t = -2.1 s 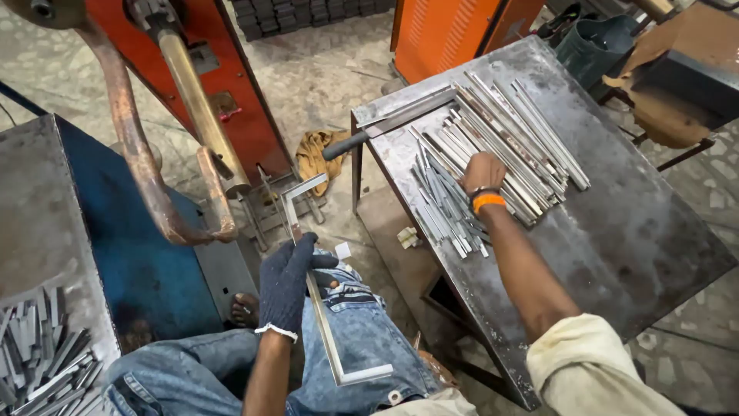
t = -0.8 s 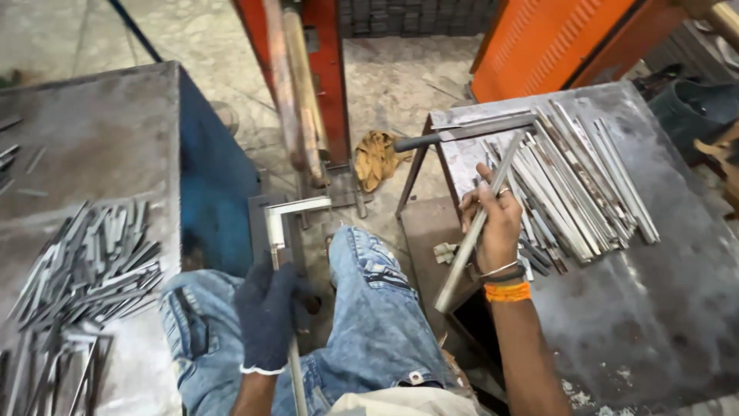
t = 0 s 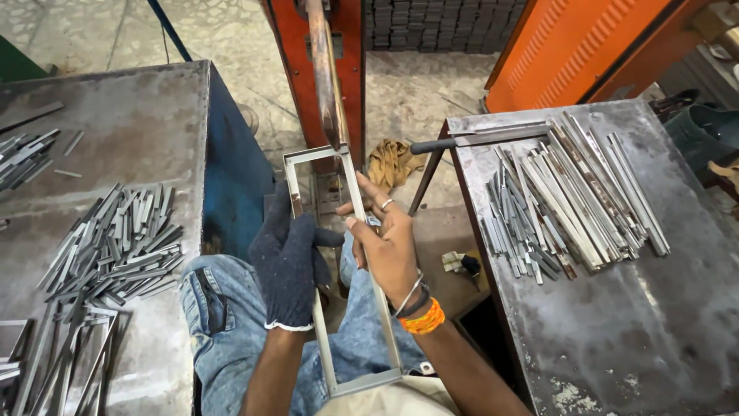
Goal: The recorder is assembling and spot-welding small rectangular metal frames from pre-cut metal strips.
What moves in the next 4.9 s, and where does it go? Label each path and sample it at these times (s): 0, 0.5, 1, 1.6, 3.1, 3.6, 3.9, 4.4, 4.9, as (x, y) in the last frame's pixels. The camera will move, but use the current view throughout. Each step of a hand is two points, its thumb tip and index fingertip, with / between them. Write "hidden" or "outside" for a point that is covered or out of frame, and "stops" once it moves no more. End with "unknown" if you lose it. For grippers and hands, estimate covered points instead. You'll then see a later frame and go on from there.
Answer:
U-shaped metal frame: (312, 277) (312, 275) (308, 270) (445, 173) (440, 183) (430, 182) (434, 207) (324, 274) (266, 252)
long metal strip: (369, 257) (368, 260) (369, 260) (436, 129) (430, 133) (429, 147) (429, 156) (322, 219) (253, 200)
left hand: (308, 216)/(298, 182) (305, 220)/(295, 188) (305, 222)/(295, 189) (367, 228)/(373, 212) (346, 168)/(340, 160) (347, 169)/(343, 162) (331, 182)/(324, 166) (368, 217)/(372, 208) (244, 166)/(281, 201)
right hand: (351, 222)/(359, 175) (348, 224)/(353, 177) (349, 225)/(357, 180) (380, 154)/(386, 144) (386, 155)/(361, 146) (382, 158)/(360, 147) (371, 168)/(359, 160) (337, 186)/(333, 174) (374, 185)/(370, 174)

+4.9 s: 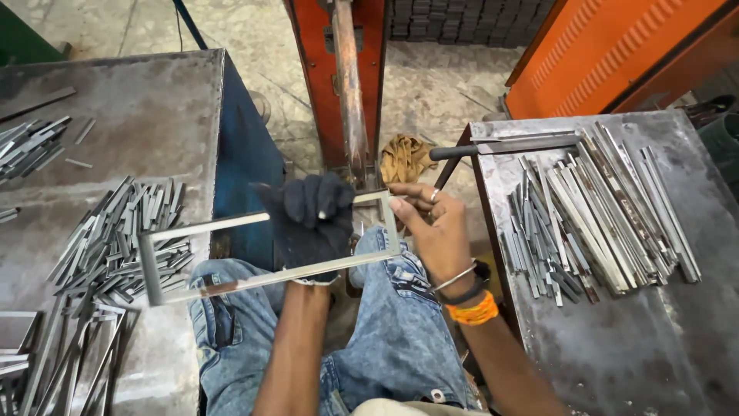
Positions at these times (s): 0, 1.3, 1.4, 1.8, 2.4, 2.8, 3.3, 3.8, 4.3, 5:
U-shaped metal frame: (275, 275) (261, 264) (260, 254) (171, 263) (29, 390) (52, 354) stops
long metal strip: (263, 217) (252, 208) (251, 194) (160, 215) hidden hidden hidden hidden hidden hidden
short metal strip: hidden hidden hidden hidden hidden hidden hidden (352, 215) (386, 212) (438, 208)
left hand: (255, 182)/(294, 222) (247, 169)/(282, 212) (245, 172)/(281, 216) (217, 191)/(224, 230) (59, 365)/(50, 369) (168, 285)/(170, 276) (171, 251)/(171, 253) (352, 224)/(354, 210) (438, 219)/(448, 197) (448, 216)/(447, 202)
right hand: (393, 204)/(389, 190) (373, 211)/(378, 191) (375, 204)/(384, 177) (345, 227)/(357, 228) (284, 273)/(297, 272) (284, 278)/(298, 277) (284, 271)/(295, 269) (359, 208)/(358, 207) (529, 205)/(532, 204) (584, 188)/(584, 183)

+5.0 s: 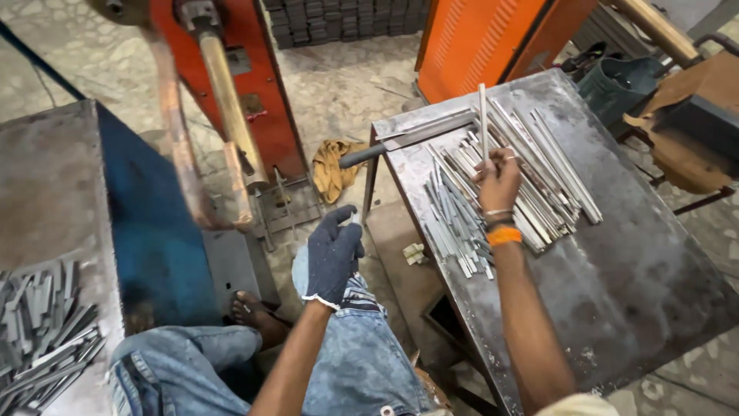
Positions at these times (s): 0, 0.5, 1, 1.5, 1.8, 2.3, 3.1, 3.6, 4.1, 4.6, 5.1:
short metal strip: (345, 221) (232, 257) (242, 235) (245, 229) (242, 232) (224, 243) (147, 340) (137, 338) (93, 376) outside outside
long metal strip: (484, 144) (342, 196) (343, 196) (348, 195) (351, 193) (329, 211) (255, 279) (247, 277) (206, 289) (121, 314) (94, 286)
short metal strip: hidden hidden hidden hidden hidden hidden hidden (442, 189) (390, 212) (259, 253) (248, 229)
left hand: (355, 227)/(355, 212) (238, 267)/(229, 246) (247, 247)/(231, 226) (245, 235)/(237, 221) (243, 236)/(238, 223) (224, 257)/(190, 230) (312, 262)/(318, 256) (307, 260)/(310, 254) (263, 262)/(267, 255) (182, 277)/(181, 268) (162, 247)/(165, 241)
right hand: (487, 161)/(487, 156) (300, 204)/(294, 186) (290, 219)/(283, 205) (294, 214)/(289, 200) (295, 212)/(287, 200) (312, 224)/(310, 210) (375, 225)/(367, 225) (449, 175)/(450, 176) (383, 205)/(389, 184) (263, 274)/(258, 234) (250, 247)/(245, 212)

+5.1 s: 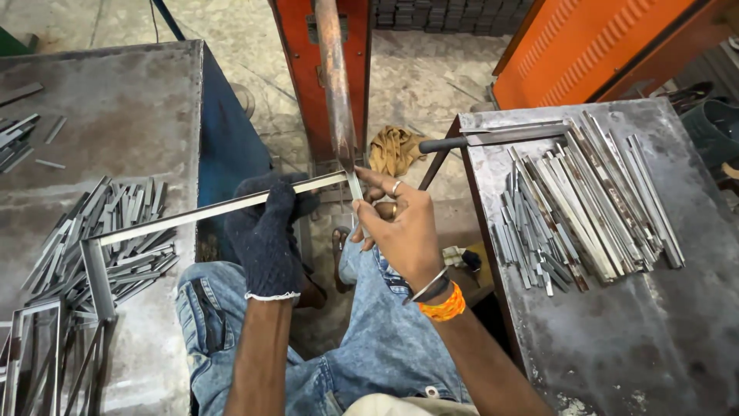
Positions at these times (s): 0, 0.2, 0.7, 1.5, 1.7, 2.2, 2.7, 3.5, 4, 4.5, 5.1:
short metal strip: (98, 280) (109, 272) (112, 270) (343, 369) (396, 372) (435, 368) (420, 381) (349, 415) outside outside outside
long metal strip: (222, 208) (229, 204) (235, 208) (349, 273) (367, 276) (389, 278) (375, 288) (276, 312) (304, 321) (306, 318) (308, 307)
short metal strip: (356, 188) (358, 188) (361, 198) (402, 195) (392, 182) (398, 177) (383, 183) (269, 192) (311, 187) stops
long rust-spotted metal strip: hidden hidden hidden hidden hidden hidden (578, 182) (411, 285) (377, 298) (373, 299) (372, 291)
left hand: (282, 187)/(283, 182) (286, 183)/(289, 181) (290, 192)/(293, 192) (370, 231)/(373, 234) (376, 222)/(379, 228) (390, 223)/(392, 221) (375, 231)/(380, 228) (263, 250)/(244, 214) (296, 253)/(287, 208) (299, 252)/(282, 205) (301, 246)/(289, 206)
right hand: (355, 205)/(355, 171) (357, 202)/(358, 169) (362, 211)/(362, 173) (467, 199)/(466, 200) (524, 193)/(528, 192) (534, 192)/(533, 193) (583, 170)/(588, 171) (389, 223)/(397, 187) (348, 232)/(357, 192) (342, 230)/(350, 188) (344, 228)/(353, 187)

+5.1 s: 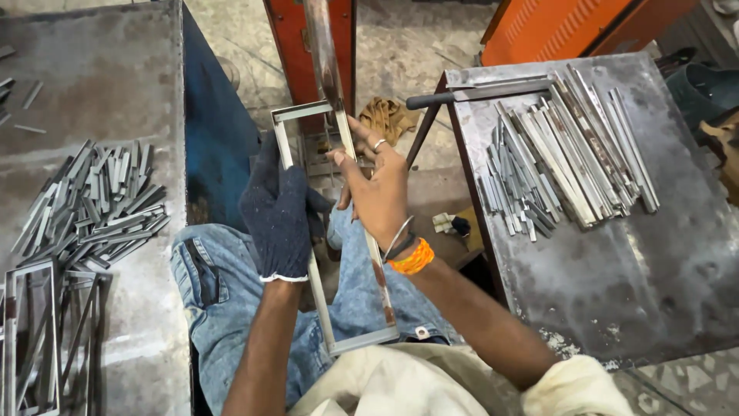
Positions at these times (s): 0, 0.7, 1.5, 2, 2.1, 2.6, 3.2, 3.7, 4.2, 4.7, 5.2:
long metal strip: (305, 231) (448, 135) (454, 148) (453, 154) (450, 164) (451, 182) (449, 156) (386, 222) (276, 220) (247, 214) (234, 199)
long rust-spotted metal strip: (366, 220) (441, 75) (443, 89) (445, 95) (441, 105) (447, 124) (444, 97) (377, 161) (261, 160) (226, 151) (208, 135)
left hand: (298, 170)/(285, 134) (338, 154)/(342, 164) (348, 122)/(336, 109) (348, 128)/(336, 113) (351, 132)/(340, 115) (342, 163)/(335, 142) (341, 143)/(344, 133) (364, 192)/(362, 185) (293, 147)/(317, 144) (235, 120)/(261, 147) (239, 110)/(263, 140)
right hand: (339, 157)/(348, 118) (376, 103)/(369, 89) (374, 112)/(362, 98) (384, 119)/(367, 104) (381, 125)/(363, 109) (379, 132)/(366, 122) (381, 110)/(368, 104) (317, 163)/(307, 160) (388, 160)/(390, 133) (359, 153)/(360, 131) (343, 132)/(346, 116)

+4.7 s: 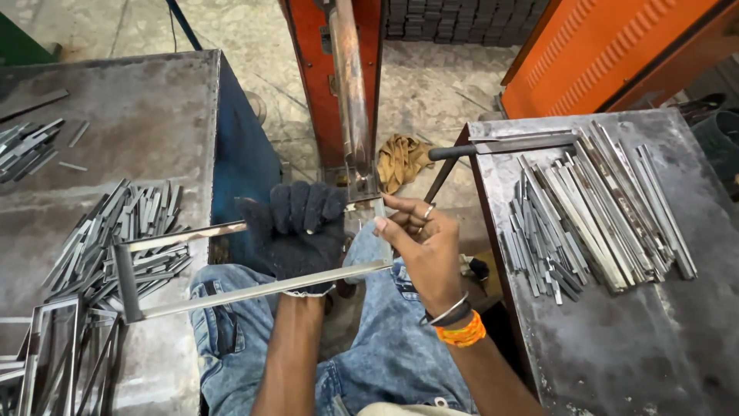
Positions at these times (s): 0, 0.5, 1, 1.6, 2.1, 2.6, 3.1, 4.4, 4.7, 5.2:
long metal strip: (266, 289) (251, 268) (262, 257) (246, 213) (32, 406) (49, 371) stops
long rust-spotted metal strip: (248, 224) (232, 205) (248, 199) (240, 188) (70, 370) (75, 391) hidden hidden hidden hidden
short metal strip: hidden hidden hidden hidden hidden hidden hidden (389, 256) (347, 208) (361, 187)
long metal strip: hidden hidden hidden hidden hidden hidden hidden (604, 190) (529, 198) (468, 184)
left hand: (259, 198)/(284, 222) (263, 182)/(285, 209) (258, 169)/(280, 203) (251, 203)/(247, 216) (65, 369)/(58, 389) (155, 276)/(157, 260) (181, 253)/(183, 255) (395, 231)/(395, 215) (348, 212)/(344, 203) (368, 195)/(356, 175)
right hand: (382, 222)/(383, 198) (366, 200)/(369, 183) (372, 197)/(375, 184) (361, 231)/(367, 227) (304, 276)/(307, 272) (324, 272)/(328, 270) (405, 269)/(407, 269) (606, 213)/(606, 208) (511, 187)/(512, 176) (422, 190)/(426, 173)

